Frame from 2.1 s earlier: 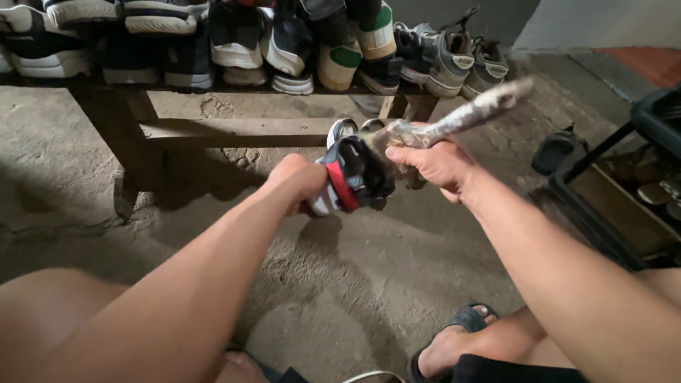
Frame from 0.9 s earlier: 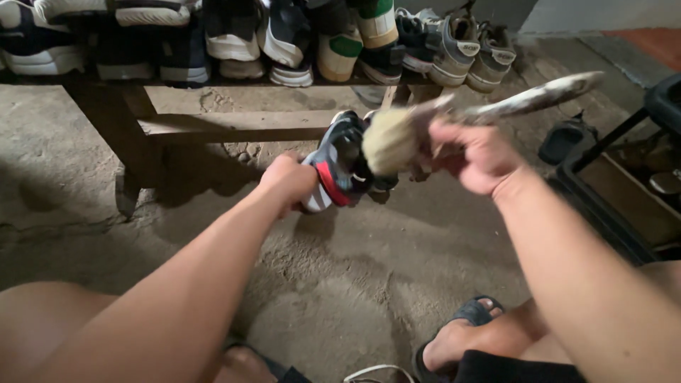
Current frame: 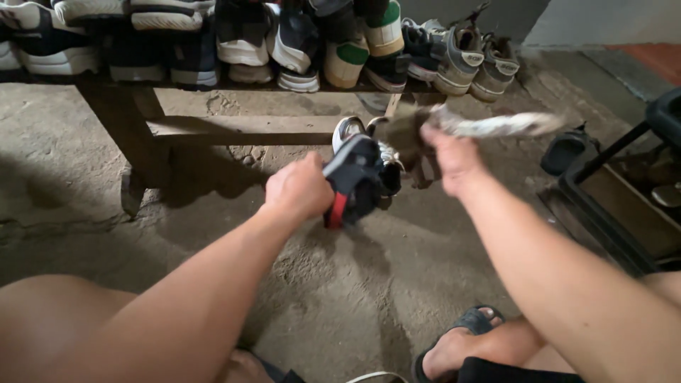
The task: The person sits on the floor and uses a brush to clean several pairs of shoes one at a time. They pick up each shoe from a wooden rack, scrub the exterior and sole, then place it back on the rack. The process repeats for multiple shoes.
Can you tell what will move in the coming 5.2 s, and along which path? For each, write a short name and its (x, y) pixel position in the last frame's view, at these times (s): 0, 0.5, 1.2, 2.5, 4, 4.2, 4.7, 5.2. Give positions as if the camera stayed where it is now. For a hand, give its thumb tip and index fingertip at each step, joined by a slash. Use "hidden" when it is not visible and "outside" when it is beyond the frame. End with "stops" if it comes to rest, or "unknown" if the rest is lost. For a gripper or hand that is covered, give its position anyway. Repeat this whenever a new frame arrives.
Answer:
worn wooden-handled paintbrush: (460, 127) (451, 135) (423, 146) (480, 135) (488, 172) (473, 174) (451, 180) (458, 182)
black sandal with red heel strap: (352, 181) (358, 189) (357, 207) (342, 156) (419, 171) (419, 171) (407, 177) (418, 183)
left hand: (321, 180)/(318, 168) (331, 185)/(325, 172) (339, 194)/(334, 179) (327, 169)/(334, 179) (399, 223)/(396, 206) (403, 219)/(393, 206) (402, 220)/(381, 206) (409, 212)/(384, 189)
right hand: (423, 124)/(422, 120) (413, 137)/(413, 135) (381, 166)/(383, 151) (433, 133)/(431, 129) (455, 182)/(448, 183) (448, 183)/(442, 186) (430, 186)/(430, 188) (438, 187)/(436, 191)

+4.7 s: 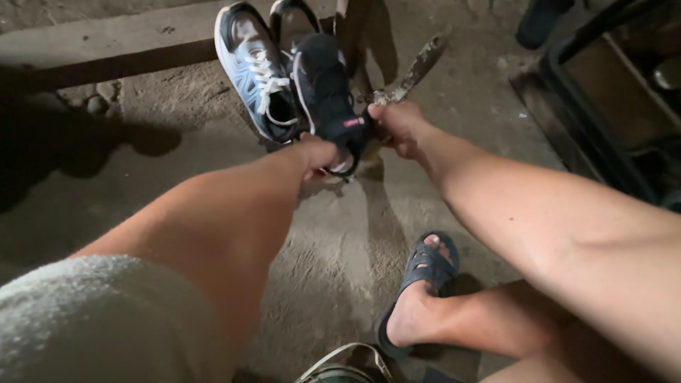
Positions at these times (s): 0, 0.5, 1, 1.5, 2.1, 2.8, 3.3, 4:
worn wooden-handled paintbrush: (399, 94) (407, 98) (428, 73) outside outside hidden hidden (296, 38)
black sandal with red heel strap: (328, 103) (335, 119) (318, 135) stops
black sandal with red heel strap: hidden hidden hidden hidden hidden hidden outside (132, 160)
left hand: (339, 158)/(311, 139) (341, 153)/(306, 119) (316, 118)/(300, 120) outside unknown
right hand: (371, 107)/(371, 108) (380, 109)/(378, 115) (396, 88)/(391, 97) outside outside unknown

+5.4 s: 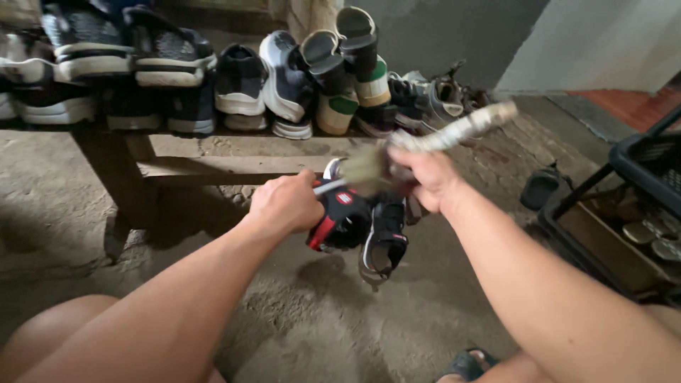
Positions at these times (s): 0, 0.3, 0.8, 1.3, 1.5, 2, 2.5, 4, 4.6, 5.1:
worn wooden-handled paintbrush: (426, 144) (397, 153) (419, 159) (406, 147) (417, 153) (425, 156) (440, 164) (414, 170) (430, 176) (435, 194)
black sandal with red heel strap: (340, 215) (339, 229) (341, 229) (341, 236) (343, 227) (341, 228) (342, 221) (335, 220) (333, 217) (333, 228)
left hand: (311, 200)/(310, 184) (313, 212)/(312, 194) (319, 212)/(312, 198) (322, 213)/(312, 196) (313, 214)/(310, 198) (315, 212)/(312, 195) (317, 204)/(312, 188) (308, 213)/(302, 193) (314, 220)/(314, 224) (313, 231)/(308, 241)
right hand: (394, 148)/(390, 148) (365, 165)/(362, 159) (385, 164)/(375, 167) (377, 153)/(368, 158) (387, 160)/(389, 155) (397, 161)/(395, 159) (405, 166)/(400, 163) (379, 183)/(376, 172) (397, 183)/(395, 175) (409, 190)/(400, 192)

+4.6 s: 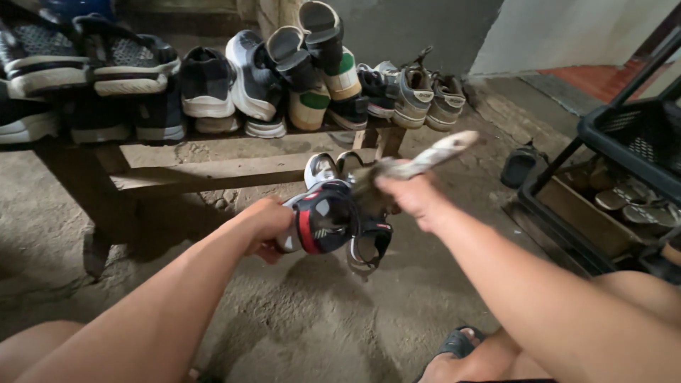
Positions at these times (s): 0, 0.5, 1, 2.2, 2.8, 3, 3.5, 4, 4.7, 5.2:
worn wooden-handled paintbrush: (410, 168) (418, 186) (424, 171) (413, 171) (381, 183) (392, 181) (384, 179) (378, 187) (360, 176) (394, 184)
black sandal with red heel strap: (317, 219) (319, 230) (307, 197) (341, 221) (333, 256) (345, 254) (334, 252) (333, 247) (328, 250) (336, 242)
left hand: (298, 224)/(299, 228) (299, 235)/(296, 245) (299, 211)/(307, 215) (315, 235)/(322, 240) (319, 237)/(302, 221) (322, 232)/(313, 218) (311, 239)/(297, 220) (313, 233)/(300, 221) (305, 250)/(293, 242) (312, 230)/(298, 217)
right hand: (377, 179)/(376, 171) (391, 185)/(384, 187) (410, 170)/(398, 168) (381, 182)/(381, 165) (354, 203)/(346, 197) (373, 184)/(366, 186) (352, 192)/(344, 189) (355, 204)/(355, 186) (330, 196)/(319, 190) (367, 194)/(367, 178)

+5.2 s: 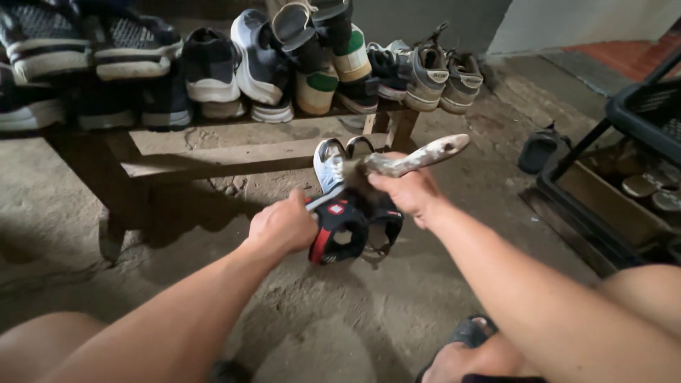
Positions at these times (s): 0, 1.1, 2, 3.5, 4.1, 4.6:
worn wooden-handled paintbrush: (399, 167) (392, 169) (416, 166) (390, 150) (399, 148) (399, 140)
black sandal with red heel strap: (338, 228) (333, 234) (336, 226) (337, 227) (332, 215) (338, 211)
left hand: (314, 215)/(299, 202) (311, 219)/(301, 205) (311, 211)/(296, 199) (312, 207)/(296, 194) (306, 199)/(289, 190) (310, 197)/(294, 189)
right hand: (370, 178)/(371, 161) (354, 183)/(349, 178) (376, 171)/(375, 171) (354, 164)/(352, 156) (359, 158)/(354, 153) (362, 152)/(360, 147)

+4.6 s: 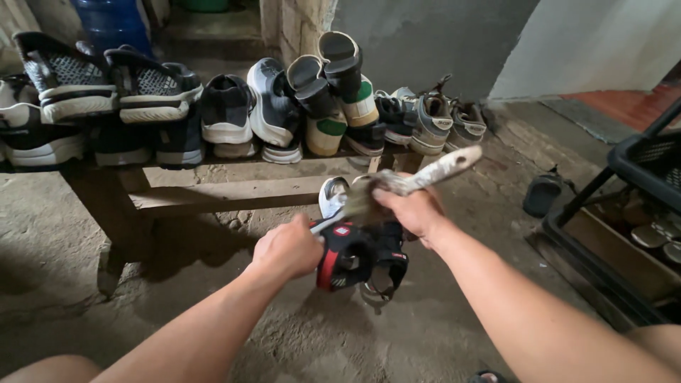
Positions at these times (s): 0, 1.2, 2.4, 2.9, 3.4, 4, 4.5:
worn wooden-handled paintbrush: (406, 185) (408, 183) (373, 191) (389, 197) (389, 209) (387, 201) (417, 203)
black sandal with red heel strap: (346, 252) (346, 252) (335, 256) (331, 261) (334, 266) (336, 265) (337, 243)
left hand: (320, 238)/(303, 230) (315, 239)/(300, 227) (312, 240)/(295, 230) (305, 245)/(295, 232) (310, 248)/(297, 234) (309, 245)/(296, 229) (308, 230)/(292, 218)
right hand: (371, 196)/(369, 191) (377, 192)/(377, 185) (342, 208)/(341, 197) (354, 212)/(356, 208) (353, 220)/(353, 214) (350, 216)/(345, 209) (374, 212)/(374, 196)

